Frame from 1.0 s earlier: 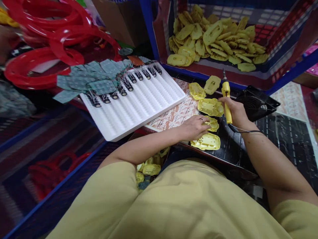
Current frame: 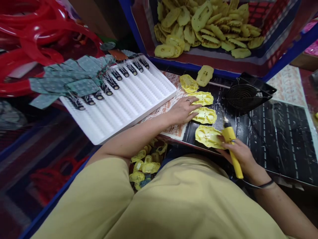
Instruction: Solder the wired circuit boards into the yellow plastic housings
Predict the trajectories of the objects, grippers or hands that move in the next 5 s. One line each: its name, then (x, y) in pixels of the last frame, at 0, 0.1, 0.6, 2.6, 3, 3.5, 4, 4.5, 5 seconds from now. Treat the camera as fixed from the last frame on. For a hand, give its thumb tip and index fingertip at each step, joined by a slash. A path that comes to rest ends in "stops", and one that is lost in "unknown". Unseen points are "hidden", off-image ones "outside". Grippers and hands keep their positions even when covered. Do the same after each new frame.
yellow soldering gun: (231, 144) (256, 146) (240, 143) (231, 131) (224, 136) (235, 150) (250, 168) (245, 166) (244, 166)
yellow plastic housing: (210, 137) (234, 133) (219, 142) (206, 135) (206, 133) (209, 133) stops
brown wired circuit board: hidden hidden hidden (118, 97) (174, 113) hidden hidden hidden hidden
left hand: (197, 113)/(201, 107) (200, 110)/(204, 101) (203, 113)/(204, 107) (108, 68)/(104, 75) (193, 103)/(192, 104) (203, 131)/(202, 133) (203, 133)/(200, 136) stops
right hand: (219, 146)/(219, 145) (232, 145)/(236, 143) (234, 148)/(230, 145) (219, 144)/(221, 131) (211, 144)/(213, 137) unknown

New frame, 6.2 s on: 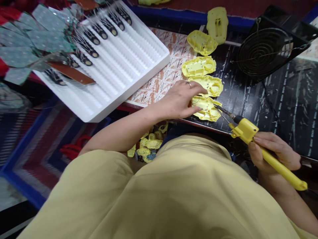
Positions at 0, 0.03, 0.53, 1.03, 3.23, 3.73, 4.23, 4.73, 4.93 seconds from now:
yellow soldering gun: (253, 139) (255, 139) (258, 137) (258, 134) (224, 85) (222, 79) (225, 88) (292, 120) (266, 130)
yellow plastic housing: (206, 108) (206, 108) (207, 109) (207, 110) (202, 116) stops
yellow plastic housing: (206, 86) (206, 86) (206, 86) (206, 86) (208, 90) (208, 90) (209, 96) (214, 100) (214, 101)
left hand: (199, 106)/(203, 97) (197, 104)/(201, 93) (202, 99)/(198, 99) (200, 105)/(200, 109) (140, 64)/(149, 66) (39, 27)/(52, 38) (177, 64)/(177, 64) (205, 93)/(207, 96) (206, 96)/(206, 98)
right hand: (243, 142)/(248, 140) (245, 141)/(250, 137) (248, 137)/(256, 136) (248, 135)/(254, 128) (214, 98)/(212, 96) (208, 98)/(208, 92) (211, 101)/(214, 95) (274, 125)/(303, 104) (253, 130)/(265, 121)

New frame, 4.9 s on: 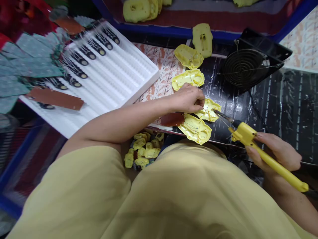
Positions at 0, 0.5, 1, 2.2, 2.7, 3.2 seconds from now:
yellow soldering gun: (253, 142) (240, 139) (252, 137) (249, 136) (241, 133) (245, 134)
right hand: (243, 141)/(252, 135) (230, 140)/(237, 144) (240, 139)/(243, 141) (237, 136)/(246, 142) (232, 136)/(239, 140) (237, 135)/(240, 137)

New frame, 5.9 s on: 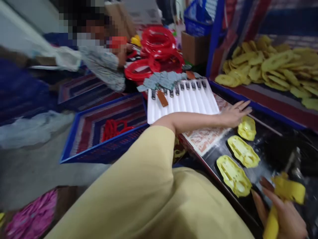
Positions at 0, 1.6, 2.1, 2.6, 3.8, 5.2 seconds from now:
yellow soldering gun: (284, 197) hidden (265, 158) (279, 175) hidden outside
yellow plastic housing: (247, 127) (243, 135) stops
brown wired circuit board: (162, 98) (160, 90) (230, 152) (241, 164) hidden hidden
left hand: (239, 121)/(249, 115) (154, 86)/(161, 92) (224, 157)/(226, 153) (248, 159)/(239, 154) (225, 163)/(224, 166) (225, 164)/(224, 166)

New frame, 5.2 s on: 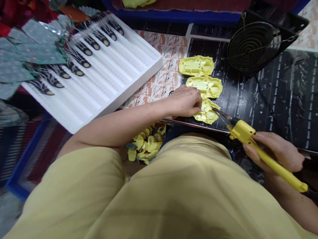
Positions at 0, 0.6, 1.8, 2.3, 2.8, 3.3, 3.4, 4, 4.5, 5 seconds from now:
yellow soldering gun: (251, 139) (248, 137) hidden hidden (233, 78) (242, 86) (259, 94) (251, 123) (257, 123) (256, 119)
yellow plastic housing: (205, 111) (206, 111) (200, 115) stops
yellow plastic housing: (204, 86) (204, 86) (204, 86) (204, 86) (204, 86) (207, 92) (210, 95) (212, 95) stops
left hand: (196, 109)/(196, 111) (198, 108)/(196, 110) (198, 109)/(201, 111) (79, 38)/(70, 24) outside (198, 89)/(200, 90) (200, 92)/(202, 94) (201, 95)/(202, 98) (200, 95)/(202, 98) (203, 93)/(206, 94)
right hand: (244, 144)/(251, 136) (240, 140)/(244, 136) unknown

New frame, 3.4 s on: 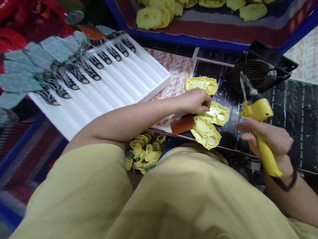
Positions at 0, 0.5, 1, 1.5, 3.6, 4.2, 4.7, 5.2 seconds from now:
yellow soldering gun: (260, 121) (252, 144) (258, 143) (257, 140) hidden hidden (209, 81) (252, 101)
yellow plastic housing: (202, 85) (202, 85) (202, 85) (202, 85) (211, 92) (206, 92) (202, 93) (214, 100)
left hand: (204, 109)/(205, 111) (205, 112)/(206, 114) (204, 112)/(206, 115) (207, 110)/(209, 111) (203, 92)/(203, 87) (75, 42)/(78, 48) (136, 39)/(128, 41) (205, 93)/(208, 94)
right hand: (240, 131)/(243, 117) (242, 145)/(249, 147) (249, 146)/(250, 147) (245, 142)/(254, 144) unknown

